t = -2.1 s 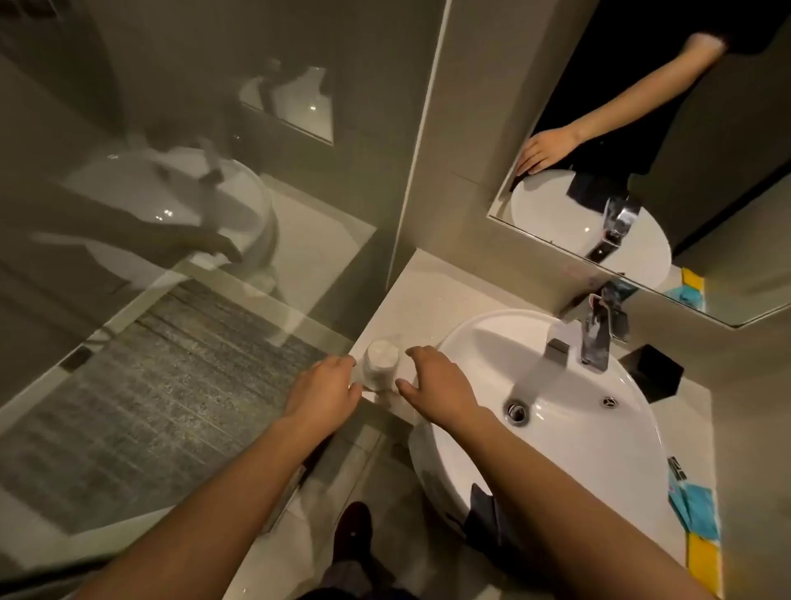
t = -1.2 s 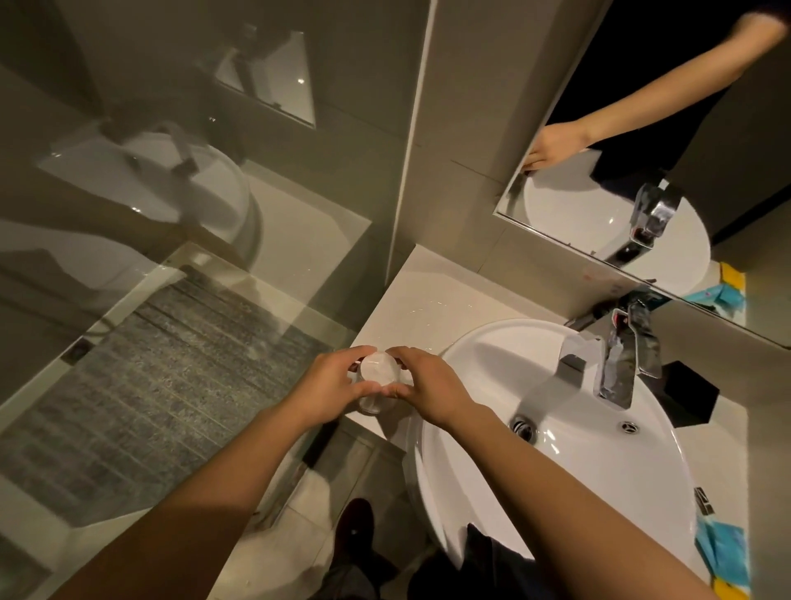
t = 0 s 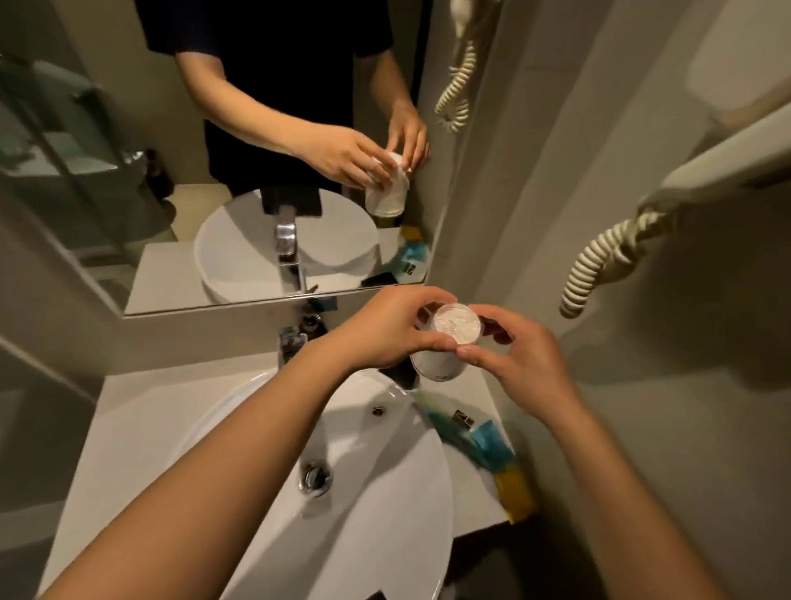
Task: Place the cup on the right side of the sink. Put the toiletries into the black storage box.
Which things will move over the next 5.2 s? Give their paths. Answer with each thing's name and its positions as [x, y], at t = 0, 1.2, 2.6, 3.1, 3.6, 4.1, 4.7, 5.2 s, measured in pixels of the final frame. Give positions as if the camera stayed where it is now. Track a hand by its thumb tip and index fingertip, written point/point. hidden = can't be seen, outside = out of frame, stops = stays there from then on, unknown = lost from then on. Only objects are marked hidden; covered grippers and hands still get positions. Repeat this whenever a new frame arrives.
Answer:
long blue toiletry packet: [450, 433] [450, 433] [426, 407] [447, 358] [399, 305] [392, 323] stops
white toiletry packet with black label: [461, 418] [461, 418] [461, 418] [461, 418] [461, 418] [461, 418] [461, 418] [461, 392]
left hand: [457, 346]/[458, 304] [450, 338]/[451, 318] [376, 383]/[343, 358] stops
right hand: [455, 353]/[460, 311] [451, 339]/[460, 318] [444, 418]/[444, 416] [455, 354]/[451, 360] [407, 308]/[409, 316] [397, 323]/[398, 329] [443, 343]/[442, 339] [443, 410]/[451, 397]

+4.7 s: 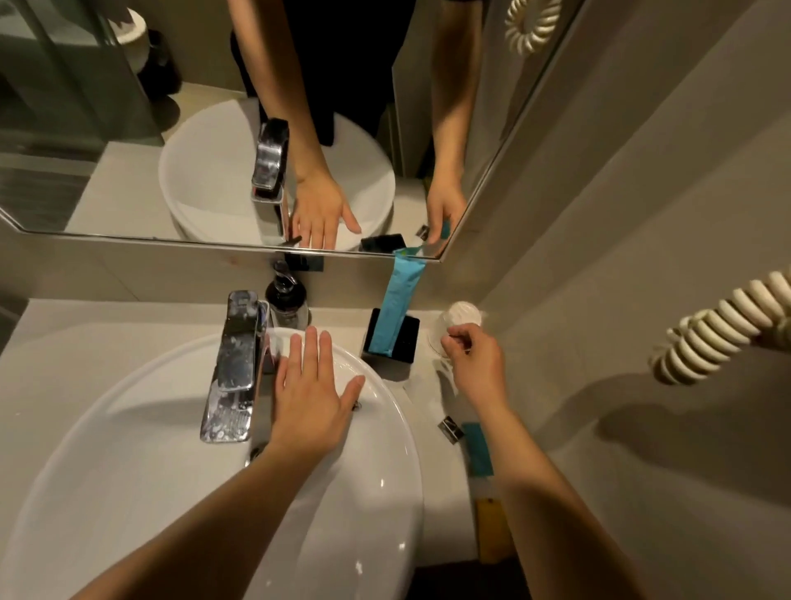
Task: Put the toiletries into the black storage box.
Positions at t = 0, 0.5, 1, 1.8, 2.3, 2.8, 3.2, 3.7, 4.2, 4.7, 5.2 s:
white toiletry packet with black label: [450, 428] [457, 405] [468, 372] [413, 304] [408, 314] stops
small blue sachet: [477, 449] [477, 449] [477, 449] [477, 449] [477, 449] [477, 449] [462, 436] [456, 434] [437, 368] [385, 338] [380, 343]
right hand: [448, 339]/[447, 333] [429, 415]/[443, 401] [478, 352]/[475, 362] [424, 288]/[427, 303] [417, 301]/[419, 308] [480, 383]/[484, 379] [461, 425]/[466, 412] [447, 427]/[468, 411] [458, 357]/[452, 366] [405, 314]/[401, 321] [387, 334]/[389, 332]

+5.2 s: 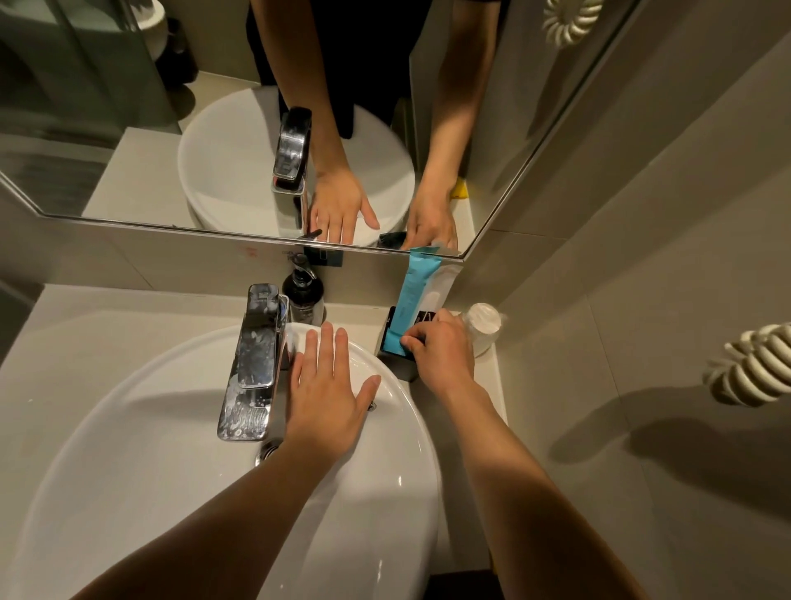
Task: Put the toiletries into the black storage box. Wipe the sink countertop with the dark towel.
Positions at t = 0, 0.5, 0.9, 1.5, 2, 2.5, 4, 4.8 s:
small yellow sachet: [505, 543] [505, 543] [505, 543] [481, 532] [462, 510] [469, 361] [406, 351] [406, 351]
left hand: [374, 371]/[337, 326] [376, 372]/[337, 326] [375, 375]/[337, 331] [374, 374]/[337, 330] [374, 374]/[337, 331] [376, 374]/[337, 328] [330, 485]/[320, 419] outside
right hand: [404, 333]/[406, 331] [417, 331]/[420, 325] [496, 450]/[503, 444] [471, 535]/[492, 494] [462, 483]/[468, 483] [495, 350]/[488, 352] [355, 458]/[365, 440] outside

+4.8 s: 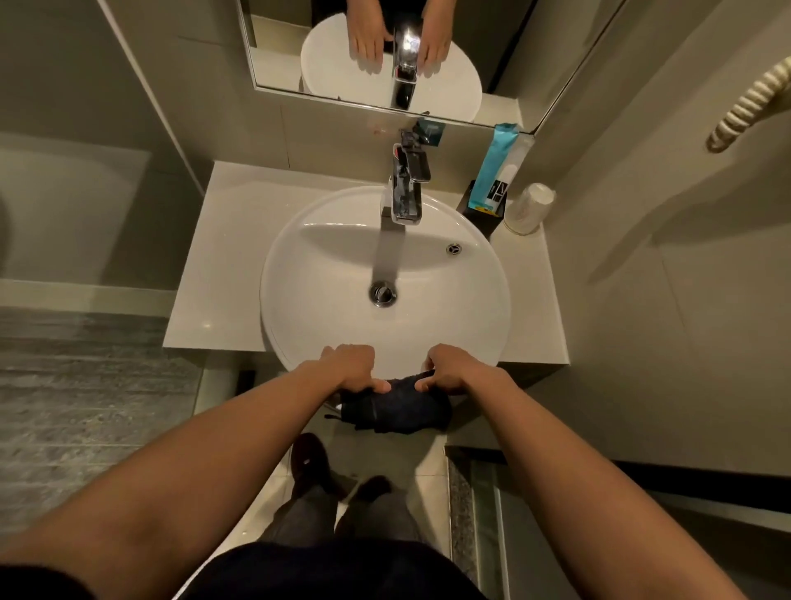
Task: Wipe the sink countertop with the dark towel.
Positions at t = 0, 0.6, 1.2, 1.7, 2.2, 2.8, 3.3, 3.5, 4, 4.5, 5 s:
dark folded towel: [394, 406] [395, 390] [297, 333] [214, 207] [235, 159] [246, 203] [241, 200] [242, 198] [224, 242] [208, 310] [183, 362]
left hand: [390, 385]/[361, 378] [376, 376]/[366, 370] [247, 332]/[257, 320] [155, 182]/[163, 174] [184, 142]/[196, 133] [213, 222]/[226, 206] [267, 214]/[266, 183] [256, 204]/[262, 188] [230, 244]/[235, 233] [208, 318]/[213, 301] [120, 315]/[157, 319]
right hand: [416, 386]/[430, 382] [425, 363]/[429, 363] [343, 298]/[345, 312] [252, 165]/[251, 179] [258, 146]/[251, 141] [271, 204]/[268, 202] [300, 196]/[319, 172] [298, 201]/[340, 177] [282, 219]/[342, 191] stops

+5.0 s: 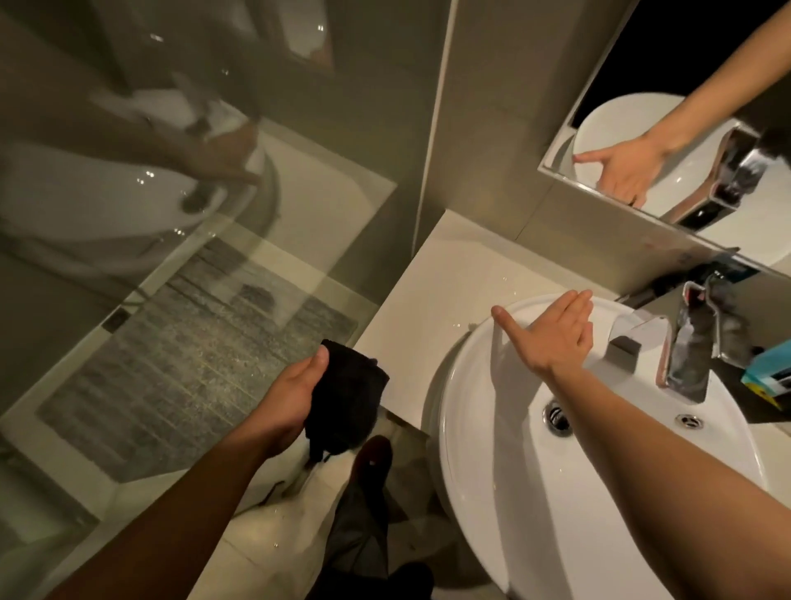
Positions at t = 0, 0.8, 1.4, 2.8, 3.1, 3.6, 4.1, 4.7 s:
dark folded towel: [345, 398] [501, 247] [473, 266] [370, 425] [412, 302] [567, 277] [541, 278] [478, 291]
left hand: [326, 348]/[349, 359] [516, 272]/[524, 260] [481, 301]/[492, 278] [375, 374]/[379, 407] [417, 258]/[424, 293] [571, 293]/[579, 287] [527, 300]/[538, 297] [482, 317]/[492, 309]

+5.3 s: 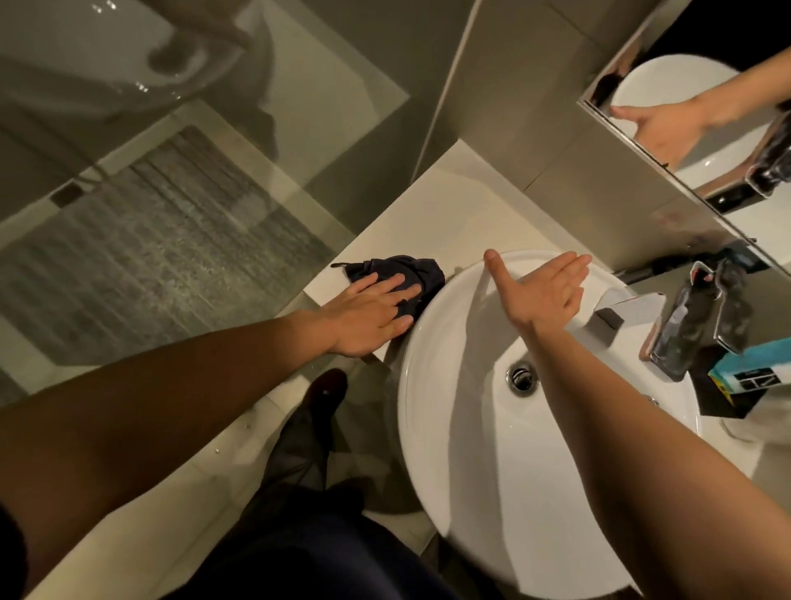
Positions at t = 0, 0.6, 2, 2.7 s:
dark folded towel: [398, 283] [367, 329] [530, 580] [489, 558]
left hand: [411, 318]/[398, 326] [392, 362]/[384, 358] [505, 594]/[540, 510] [448, 521]/[471, 482]
right hand: [490, 251]/[574, 261] [494, 252]/[575, 262] outside/[570, 572] [517, 586]/[536, 544]

